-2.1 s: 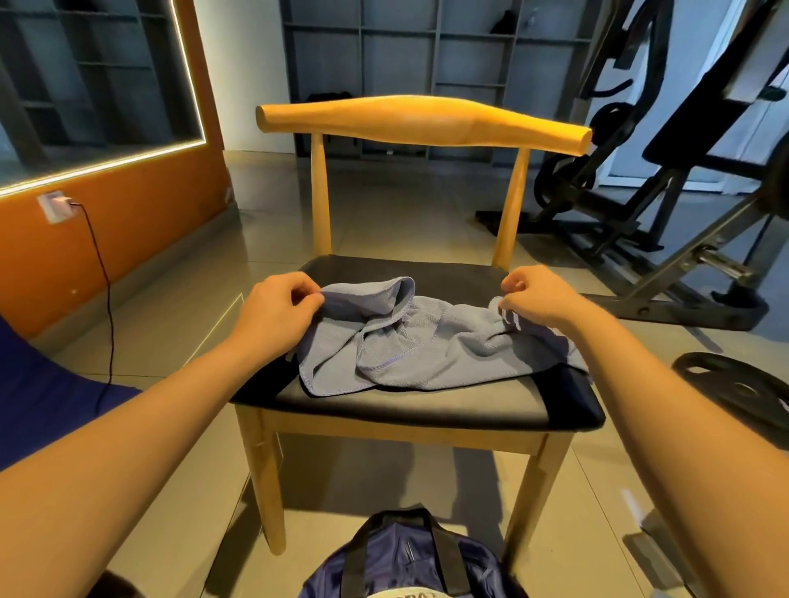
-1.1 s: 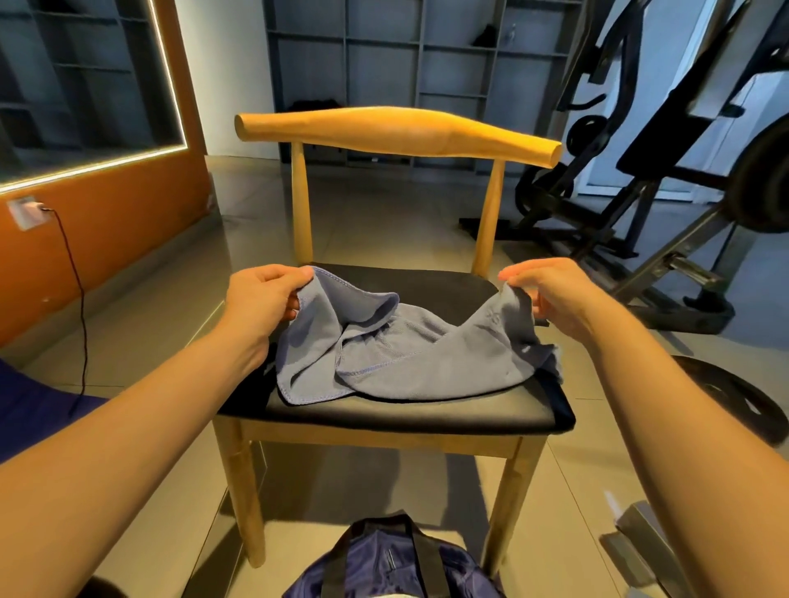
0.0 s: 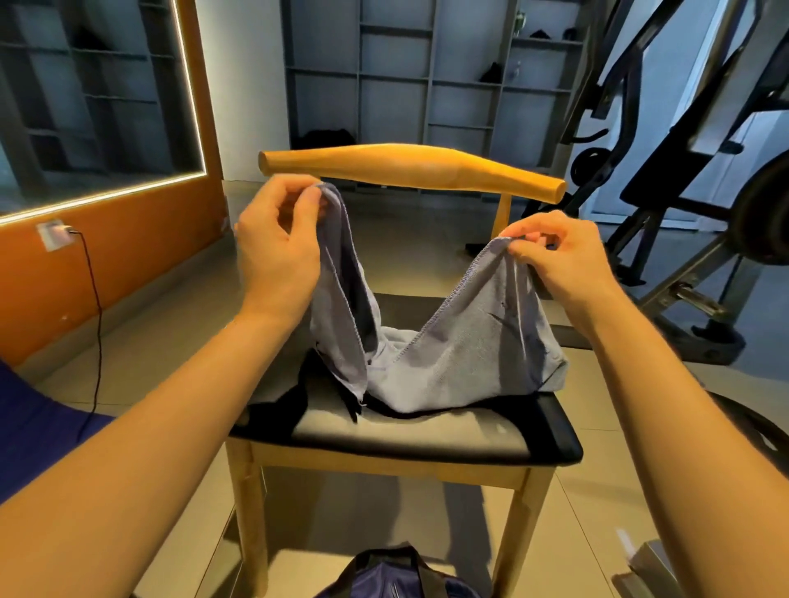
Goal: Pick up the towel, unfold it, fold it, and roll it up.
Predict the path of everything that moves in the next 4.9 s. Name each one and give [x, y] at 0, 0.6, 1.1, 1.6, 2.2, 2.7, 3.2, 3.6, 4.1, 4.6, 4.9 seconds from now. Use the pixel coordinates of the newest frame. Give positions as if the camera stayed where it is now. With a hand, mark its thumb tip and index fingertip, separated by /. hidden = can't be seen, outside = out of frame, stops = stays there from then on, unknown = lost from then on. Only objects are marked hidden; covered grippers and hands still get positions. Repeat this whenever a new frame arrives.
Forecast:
light blue towel: [425, 364] [423, 365] [429, 361] [433, 364] [433, 369] [422, 374] [406, 364] [394, 357] [447, 386] [458, 394] [458, 379]
left hand: [314, 188]/[323, 189] [402, 245]/[400, 253] [427, 279]/[440, 287] [446, 280]/[456, 281] [462, 289]/[455, 287] [442, 304]/[439, 303] [318, 347]/[321, 348] [350, 280]/[354, 280] [480, 337]/[480, 340] [494, 367]/[491, 369] [485, 328]/[481, 329]
right hand: [511, 239]/[501, 238] [488, 257]/[482, 252] [474, 285]/[468, 279] [466, 296]/[463, 256] [461, 290]/[452, 269] [448, 315]/[438, 303] [498, 323]/[478, 313] [513, 397]/[500, 392] [563, 440]/[559, 442] [591, 407]/[580, 404] [592, 390]/[582, 386]

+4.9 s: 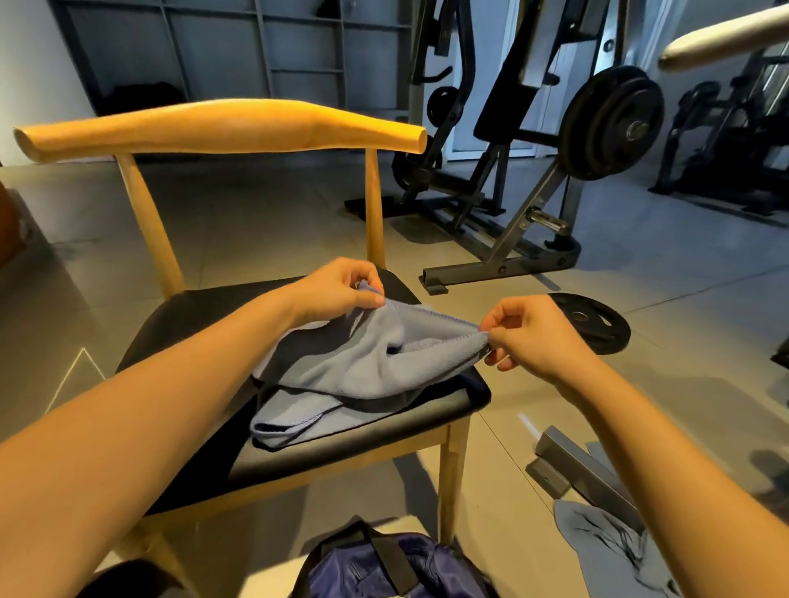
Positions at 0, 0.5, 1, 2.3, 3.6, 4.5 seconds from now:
light blue towel: [367, 361] [362, 366] [357, 368] [278, 264] [310, 389] [303, 369]
left hand: [382, 301]/[378, 302] [310, 364]/[298, 363] [266, 380]/[267, 377] [18, 125]/[23, 124] [192, 290]/[203, 286] [288, 342]/[262, 320]
right hand: [490, 336]/[481, 336] [469, 320]/[457, 320] [475, 330]/[463, 330] [420, 118]/[405, 124] [379, 261]/[373, 261] [388, 342]/[401, 348]

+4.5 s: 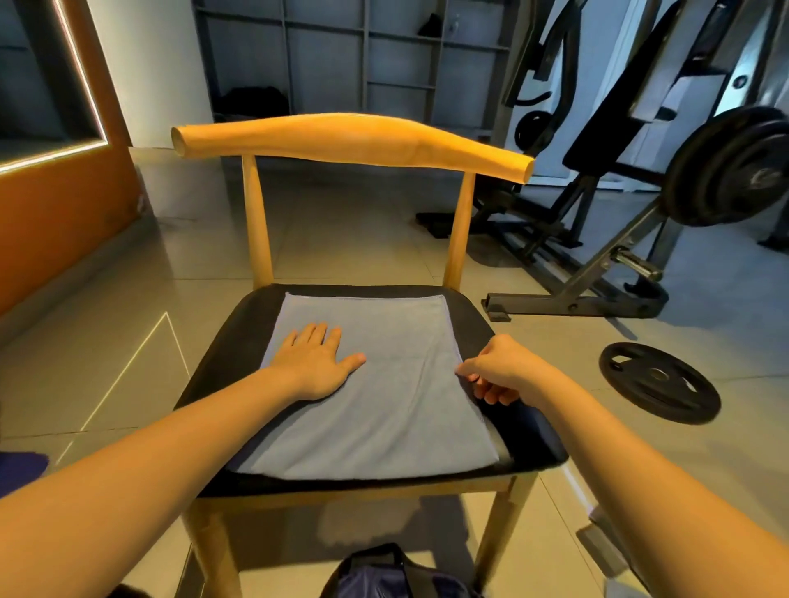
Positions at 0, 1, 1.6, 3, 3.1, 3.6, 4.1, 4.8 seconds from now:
light blue towel: [370, 382] [370, 391] [369, 393] [384, 431] [384, 414] [373, 388] [374, 383] [348, 360]
left hand: [361, 353]/[338, 325] [266, 405]/[238, 420] [231, 443]/[227, 467] [188, 389]/[209, 398] [203, 354]/[219, 357] [281, 341]/[281, 344] [282, 330]/[273, 342] [295, 285]/[294, 274]
right hand: [460, 372]/[472, 380] [476, 427]/[492, 443] [498, 447]/[502, 453] [555, 403]/[556, 416] [540, 369]/[543, 380] [456, 344]/[454, 350] [457, 337]/[459, 345] [434, 371]/[436, 368]

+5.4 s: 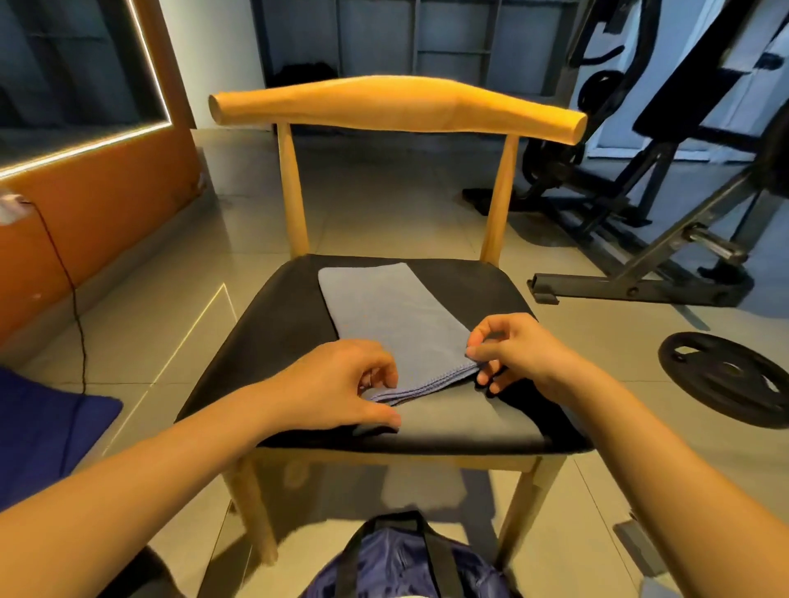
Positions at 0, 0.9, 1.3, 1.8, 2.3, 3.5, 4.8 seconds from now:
light blue towel: [394, 327] [391, 343] [390, 343] [388, 343] [390, 351] [393, 353] [395, 357]
left hand: [405, 414]/[391, 389] [327, 365]/[323, 387] [339, 362]/[321, 378] [344, 394]/[339, 375] [331, 358]/[310, 394] [341, 347]/[335, 359] [366, 380]/[358, 349]
right hand: [469, 354]/[471, 354] [451, 362]/[477, 388] [443, 370]/[459, 375] [442, 400]/[446, 384] [443, 368]/[468, 391] [443, 358]/[457, 362] [430, 376]/[450, 364]

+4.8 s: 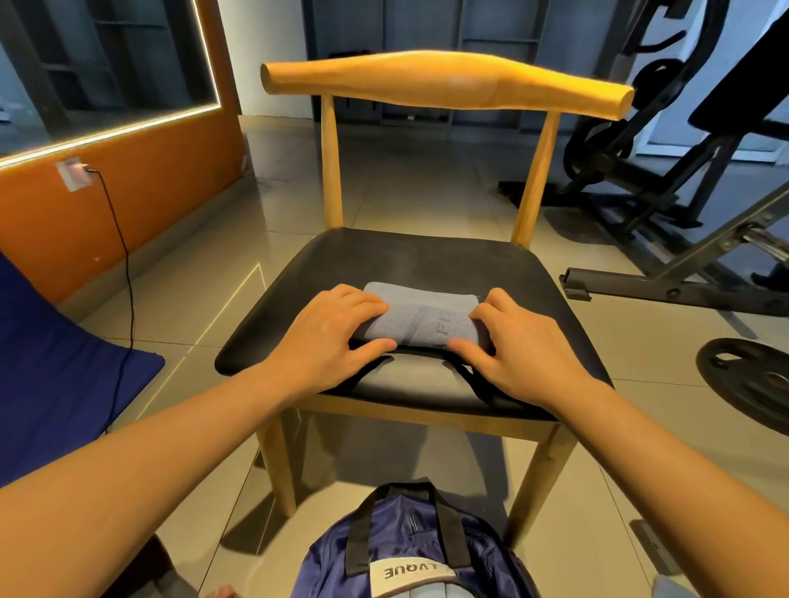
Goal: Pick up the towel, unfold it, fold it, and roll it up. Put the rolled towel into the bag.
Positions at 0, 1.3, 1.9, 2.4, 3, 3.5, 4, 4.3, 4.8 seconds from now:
light blue towel: [420, 318] [418, 306] [425, 304] [433, 343] [435, 501] outside outside outside outside
navy duffel bag: [412, 555] [412, 555] [412, 555] [412, 555] [412, 555] [412, 555] outside outside outside
left hand: [392, 336]/[385, 309] [373, 270]/[368, 293] [420, 266]/[376, 299] [422, 271]/[398, 297] [436, 405]/[386, 421] [427, 541]/[421, 535] outside/[368, 580] [362, 578]/[361, 586] [341, 541]/[347, 545]
right hand: [453, 336]/[473, 329] [452, 303]/[447, 294] [461, 283]/[453, 304] [463, 275]/[449, 294] [410, 480]/[396, 465] outside/[433, 594] outside outside outside

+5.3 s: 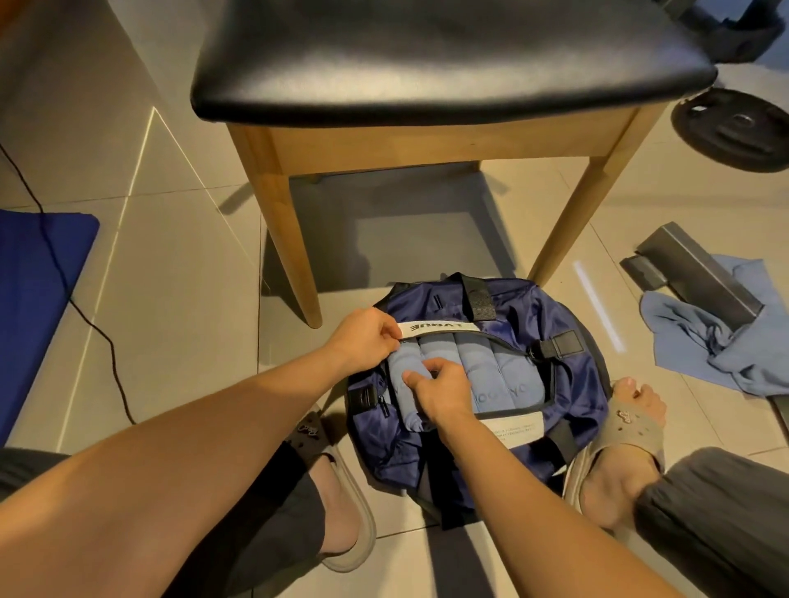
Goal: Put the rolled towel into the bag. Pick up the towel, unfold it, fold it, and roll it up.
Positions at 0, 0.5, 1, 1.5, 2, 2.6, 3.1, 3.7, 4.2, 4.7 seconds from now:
light blue towel: [409, 382] [416, 396] [421, 402] [423, 403] [423, 392] [413, 376] [413, 376] hidden hidden hidden
light blue towel: [730, 342] [730, 342] [730, 342] [730, 342] [730, 342] [730, 342] [730, 342] [742, 326] [763, 303] outside
navy duffel bag: [475, 392] [474, 390] [472, 389] [471, 390] [469, 391] [459, 395] [462, 413] stops
left hand: [396, 342]/[399, 337] [418, 387]/[410, 334] [426, 404]/[415, 342] [429, 403]/[413, 346] [428, 399]/[416, 344] [435, 338]/[428, 335] [621, 297]/[614, 288] [670, 335]/[657, 322] [699, 272]/[687, 275] outside
right hand: [404, 375]/[420, 369] [419, 399]/[433, 384] [452, 419]/[449, 415] [476, 460]/[469, 470] [490, 434]/[481, 440] [500, 375]/[503, 386] [672, 309]/[665, 326] [766, 339]/[762, 327] outside outside

